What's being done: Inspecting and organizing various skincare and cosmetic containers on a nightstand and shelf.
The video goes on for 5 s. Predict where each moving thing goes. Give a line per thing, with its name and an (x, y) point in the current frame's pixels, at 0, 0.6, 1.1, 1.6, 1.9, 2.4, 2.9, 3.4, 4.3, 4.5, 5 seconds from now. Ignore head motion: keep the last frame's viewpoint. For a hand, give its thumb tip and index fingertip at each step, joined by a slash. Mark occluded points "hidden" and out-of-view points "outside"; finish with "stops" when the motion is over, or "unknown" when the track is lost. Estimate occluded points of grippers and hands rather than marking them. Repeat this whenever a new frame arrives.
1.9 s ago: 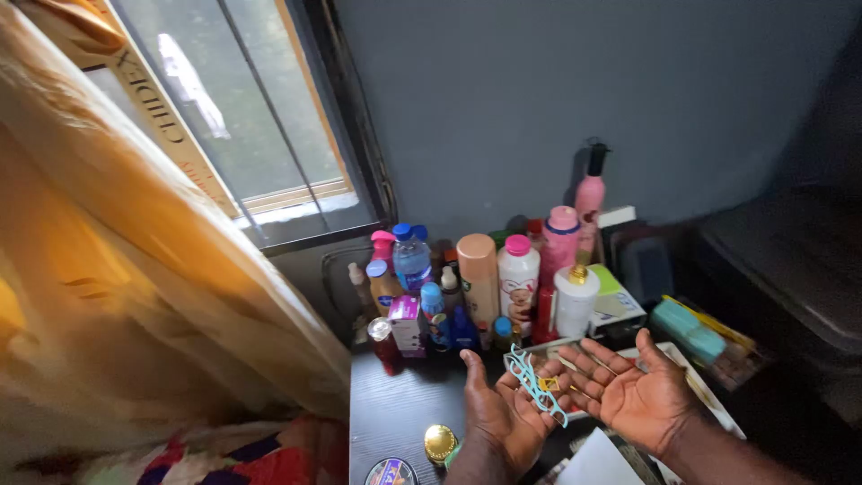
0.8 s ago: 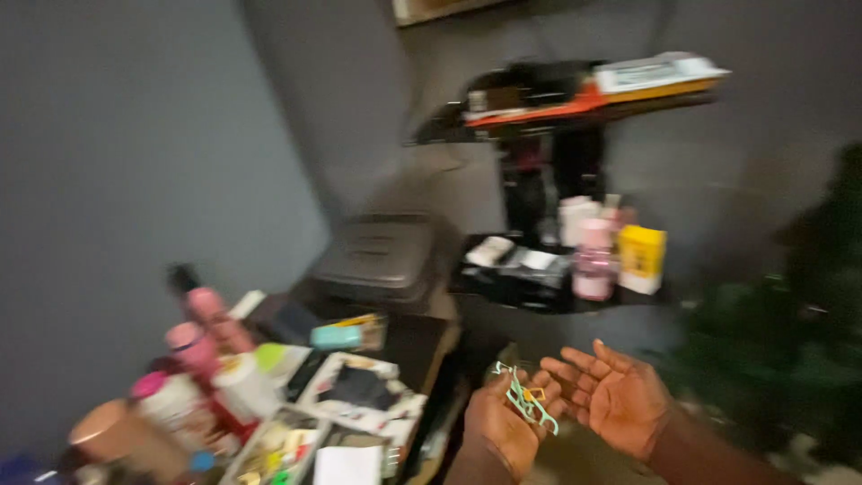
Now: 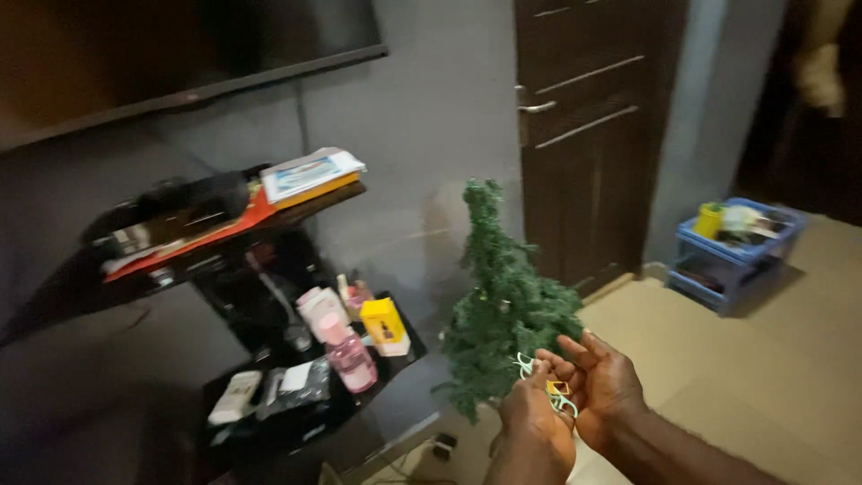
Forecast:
bunch of mint-green floss picks with a yellow piece: (550, 387) outside outside outside outside outside outside outside outside outside hidden
left hand: (535, 363)/(546, 367) (833, 459)/outside outside outside outside outside outside outside outside outside unknown
right hand: (590, 334)/(559, 340) outside outside outside outside outside outside outside unknown

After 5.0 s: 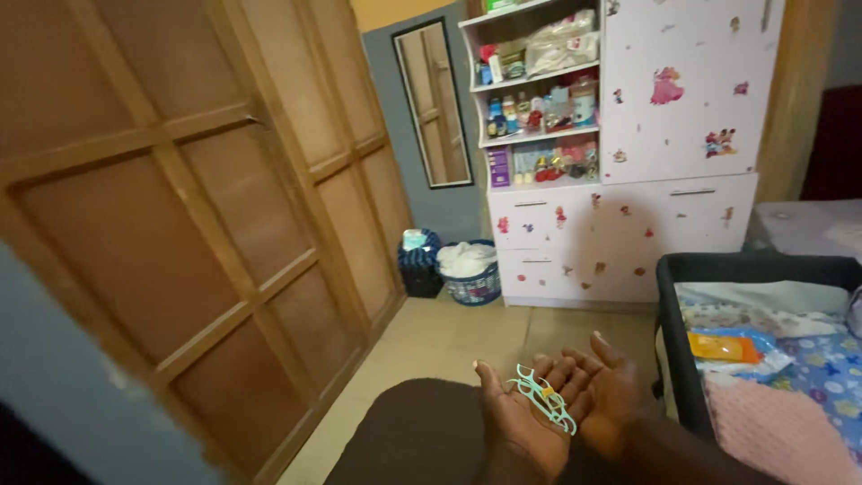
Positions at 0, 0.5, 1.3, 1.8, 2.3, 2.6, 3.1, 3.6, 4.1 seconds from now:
bunch of mint-green floss picks with a yellow piece: (544, 399) (525, 345) (494, 303) (475, 248) (464, 230) (461, 229) (485, 219) (482, 202) (474, 186)
left hand: (474, 363)/(554, 355) (456, 299)/(516, 299) (462, 267)/(480, 265) (439, 217)/(459, 211) (442, 207)/(456, 209) (439, 207)/(462, 210) (471, 207)/(484, 206) (486, 199)/(496, 203) (484, 190)/(494, 194)
right hand: (598, 337)/(568, 351) (566, 291)/(542, 303) (511, 248)/(499, 258) (472, 213)/(469, 223) (444, 197)/(441, 199) (440, 216)/(447, 216) (482, 220)/(489, 210) (495, 210)/(497, 210) (496, 197)/(495, 198)

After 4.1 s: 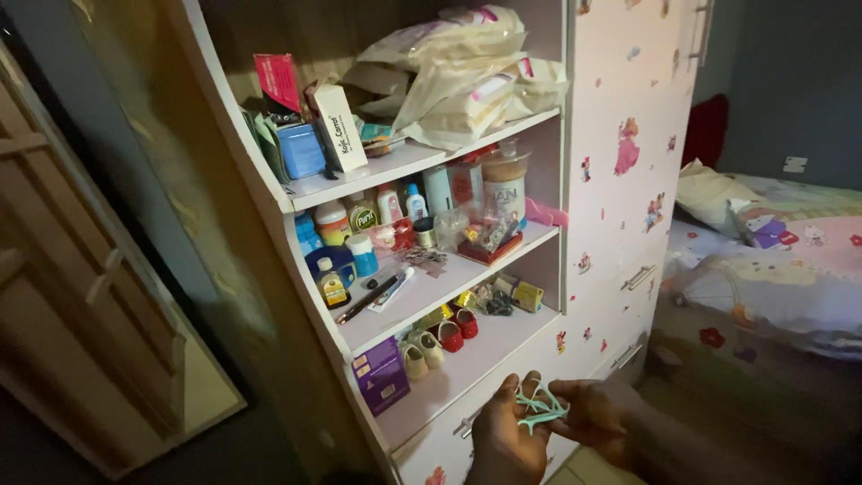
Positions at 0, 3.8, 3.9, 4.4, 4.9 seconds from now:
bunch of mint-green floss picks with a yellow piece: (540, 407) (337, 161) (337, 161) (337, 161) hidden
left hand: (507, 386)/(519, 380) (452, 355)/(495, 355) (453, 346)/(492, 341) (455, 314)/(514, 315) (507, 359)/(581, 381)
right hand: (565, 391)/(545, 391) (569, 304)/(535, 328) (575, 300)/(536, 322) (630, 298)/(571, 313) (753, 419)/(660, 403)

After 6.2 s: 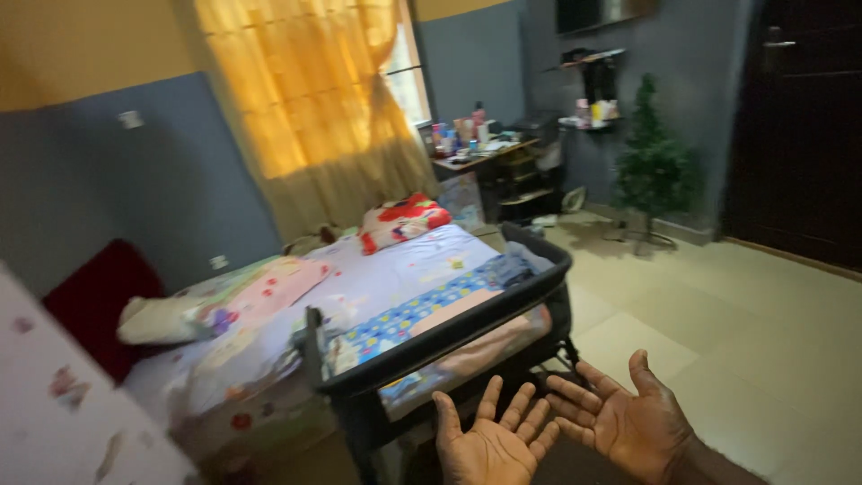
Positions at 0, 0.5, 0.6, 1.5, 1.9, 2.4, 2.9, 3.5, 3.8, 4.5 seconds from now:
left hand: (433, 394)/(502, 380) (459, 306)/(516, 303) (461, 292)/(516, 291) (511, 223)/(549, 226) (533, 199)/(567, 200) (531, 179)/(560, 182) (499, 169)/(521, 170) (482, 160)/(493, 163) (470, 166)/(479, 170) (435, 190)/(439, 197)
right hand: (644, 348)/(573, 368) (623, 280)/(575, 300) (619, 267)/(574, 288) (628, 191)/(593, 214) (640, 168)/(607, 189) (621, 147)/(595, 170) (570, 144)/(548, 163) (527, 139)/(511, 157) (508, 145)/(494, 163) (455, 165)/(448, 182)

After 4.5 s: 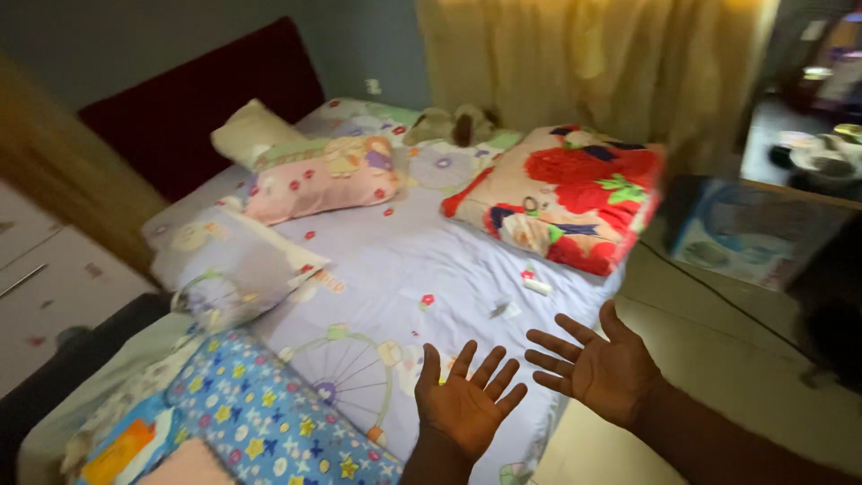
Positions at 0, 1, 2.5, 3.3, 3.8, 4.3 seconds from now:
small jar with yellow lid: (433, 391) (433, 391) (467, 309) (615, 232) (730, 165) (794, 131)
left hand: (425, 345)/(476, 342) (393, 344)/(414, 357) (453, 293)/(461, 299) (614, 231)/(618, 221) (731, 165)/(721, 157) (775, 117)/(785, 129)
right hand: (609, 300)/(552, 319) (476, 280)/(457, 313) (475, 286)/(476, 281) (632, 222)/(627, 215) (750, 153)/(756, 153) (818, 116)/(827, 124)

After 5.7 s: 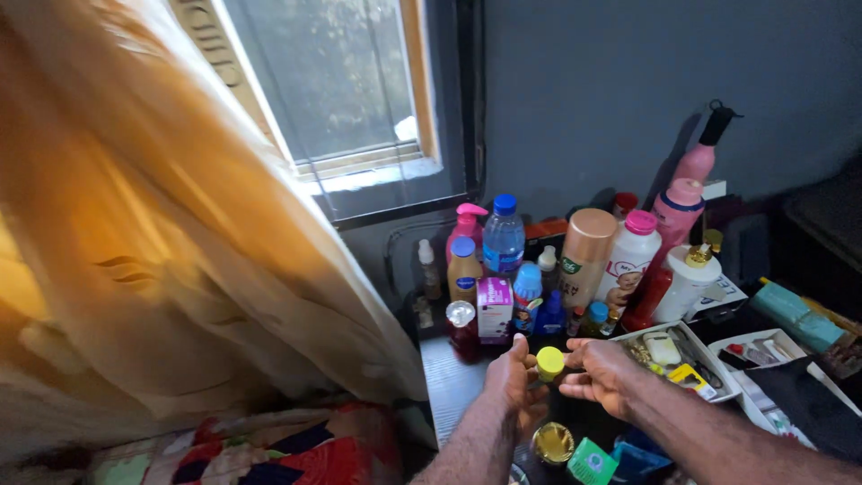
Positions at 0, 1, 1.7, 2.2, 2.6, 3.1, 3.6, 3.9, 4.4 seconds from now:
small jar with yellow lid: (548, 365) (564, 349) (587, 344) (608, 339) (608, 339) hidden hidden hidden hidden
left hand: (520, 337)/(544, 360) (531, 327)/(557, 352) (562, 327)/(600, 351) (489, 326)/(544, 332) (366, 435)/(452, 376) outside outside outside outside
right hand: (566, 356)/(566, 345) (581, 360)/(583, 352) (596, 360)/(594, 354) (604, 332)/(588, 337) (602, 342)/(531, 356) outside outside outside outside

